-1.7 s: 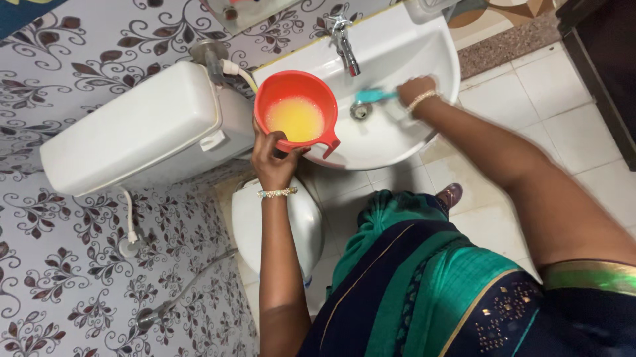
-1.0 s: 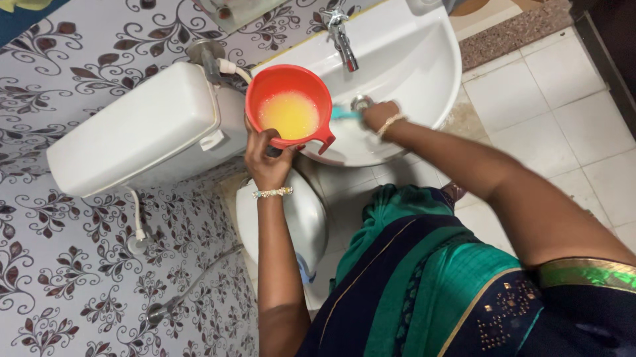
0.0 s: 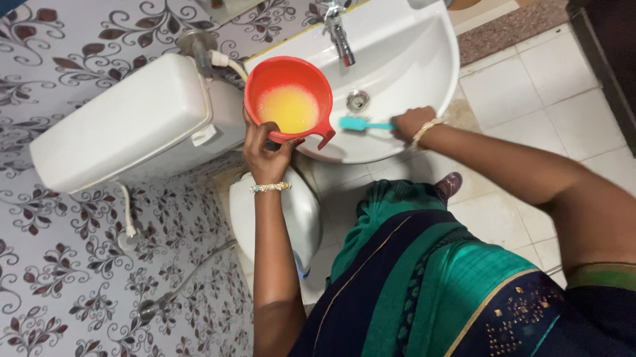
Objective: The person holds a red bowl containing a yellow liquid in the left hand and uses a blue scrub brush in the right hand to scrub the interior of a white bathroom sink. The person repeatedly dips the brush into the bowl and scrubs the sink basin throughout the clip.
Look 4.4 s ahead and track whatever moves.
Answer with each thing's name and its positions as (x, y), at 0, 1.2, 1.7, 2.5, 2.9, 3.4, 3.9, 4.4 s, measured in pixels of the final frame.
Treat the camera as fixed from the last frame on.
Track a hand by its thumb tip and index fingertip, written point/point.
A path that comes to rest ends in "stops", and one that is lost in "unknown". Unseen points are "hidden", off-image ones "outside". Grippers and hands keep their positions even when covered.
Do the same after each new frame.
turquoise scrub brush: (370, 125) (424, 61) (419, 112) (445, 53) (422, 110) (403, 125) (357, 143) (390, 130)
left hand: (294, 137)/(278, 127) (303, 138)/(279, 129) (306, 138)/(280, 128) (306, 138)/(281, 128) (306, 136)/(280, 126) (307, 139)/(282, 128) (305, 134)/(280, 125) (305, 133)/(279, 126)
right hand: (398, 128)/(402, 121) (442, 84)/(445, 75) (459, 103)/(462, 102) (469, 100)/(472, 98) (459, 120)/(461, 107) (454, 111)/(458, 109) (390, 150)/(393, 142) (426, 134)/(433, 133)

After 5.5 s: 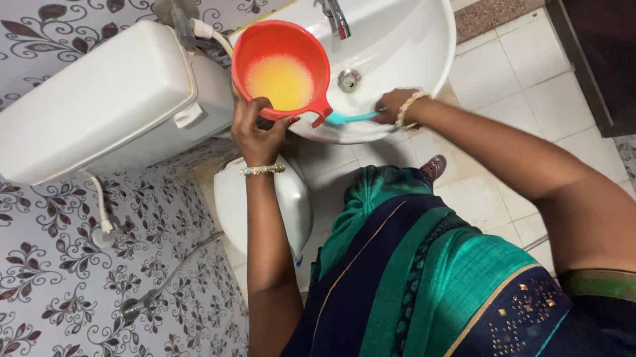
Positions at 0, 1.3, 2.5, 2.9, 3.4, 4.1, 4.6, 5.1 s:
red plastic bowl with handle: (280, 68) (283, 64) (286, 68) (287, 69) (294, 63) (284, 69) stops
turquoise scrub brush: (352, 118) (386, 60) (362, 93) (363, 95) (346, 110) (385, 60) (410, 61) (362, 81)
left hand: (293, 114)/(271, 103) (299, 111)/(273, 99) (301, 116)/(276, 103) (301, 116)/(277, 105) (309, 108)/(284, 96) (300, 115)/(273, 105) stops
right hand: (371, 119)/(377, 113) (417, 72)/(411, 60) (385, 98)/(386, 97) (387, 108)/(390, 98) (362, 119)/(364, 113) (408, 76)/(408, 70) (424, 82)/(426, 83) (392, 82)/(385, 76)

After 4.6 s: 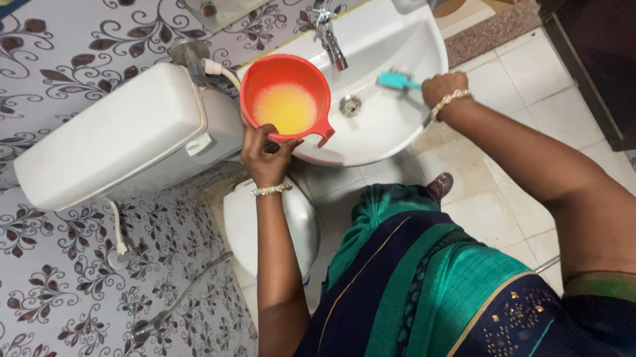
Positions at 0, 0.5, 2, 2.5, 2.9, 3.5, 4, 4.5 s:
red plastic bowl with handle: (285, 97) (289, 99) (290, 101) (290, 105) (290, 105) (292, 108) (295, 105) (296, 104)
turquoise scrub brush: (408, 84) (363, 104) (362, 94) (400, 101) (389, 110) (409, 93) (391, 121) (391, 125)
left hand: (301, 137)/(275, 130) (302, 139)/(279, 130) (301, 140)/(282, 131) (302, 143)/(280, 134) (304, 143)/(281, 134) (304, 146)/(284, 136) (307, 143)/(286, 133) (310, 142)/(288, 131)
right hand: (423, 104)/(424, 104) (391, 104)/(385, 99) (392, 99)/(384, 94) (424, 94)/(421, 89) (425, 94)/(421, 93) (435, 95)/(432, 91) (426, 110)/(422, 106) (427, 122)/(418, 112)

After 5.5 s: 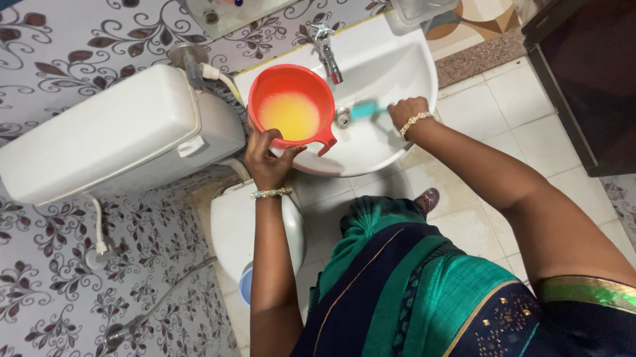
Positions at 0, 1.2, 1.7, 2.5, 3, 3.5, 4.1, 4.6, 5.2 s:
red plastic bowl with handle: (291, 105) (294, 108) (295, 109) (299, 120) (297, 122) stops
turquoise scrub brush: (376, 108) (381, 119) (370, 134) (354, 134) (354, 137) (359, 139) (361, 118) (354, 127) (370, 109)
left hand: (306, 144)/(284, 133) (307, 146)/(284, 135) (307, 147)/(285, 135) (313, 155)/(292, 144) (308, 155)/(288, 145) (310, 159)/(287, 151) stops
right hand: (395, 121)/(390, 120) (398, 138)/(397, 135) (396, 138)/(394, 130) (381, 137)/(375, 130) (387, 135)/(384, 131) (390, 136)/(387, 129) (380, 129)/(376, 121) (382, 130)/(376, 123) (387, 136)/(381, 125)

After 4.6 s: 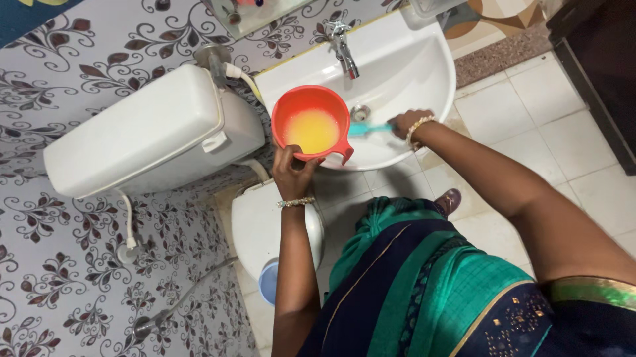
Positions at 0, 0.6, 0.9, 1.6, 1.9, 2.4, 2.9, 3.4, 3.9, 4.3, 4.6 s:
turquoise scrub brush: (371, 128) (387, 110) (390, 118) (425, 108) (419, 104) (408, 116) (385, 131) (366, 123) (366, 123) (381, 115) (382, 112)
right hand: (399, 130)/(393, 123) (404, 136)/(398, 126) (404, 131)/(403, 119) (445, 126)/(448, 125) (437, 132)/(438, 128) (429, 144)/(429, 137) (405, 142)/(409, 138) (381, 136)/(385, 132) (384, 131)/(386, 126) (397, 127)/(401, 127) (401, 124)/(406, 124)

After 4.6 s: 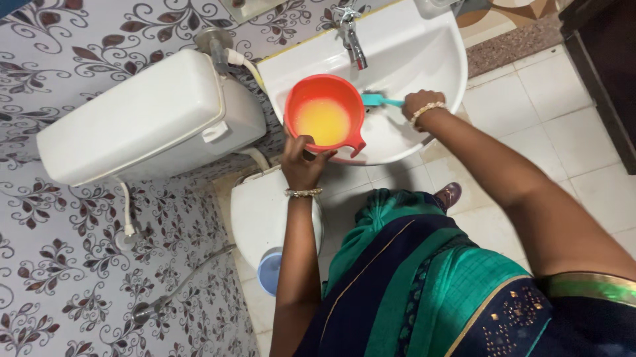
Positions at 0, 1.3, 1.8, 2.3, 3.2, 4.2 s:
red plastic bowl with handle: (324, 113) (332, 117) (314, 109) (285, 108) (282, 100) (285, 52)
turquoise scrub brush: (385, 101) (387, 126) (367, 126) (347, 115) (365, 126) (374, 147)
left hand: (338, 150)/(314, 140) (348, 151)/(331, 152) (326, 146)/(310, 144) (306, 143)/(283, 140) (300, 138)/(280, 136) (311, 78)/(291, 82)
right hand: (404, 115)/(408, 115) (404, 121)/(406, 120) (377, 134)/(375, 125) (360, 119)/(362, 112) (386, 130)/(386, 124) (401, 158)/(402, 148)

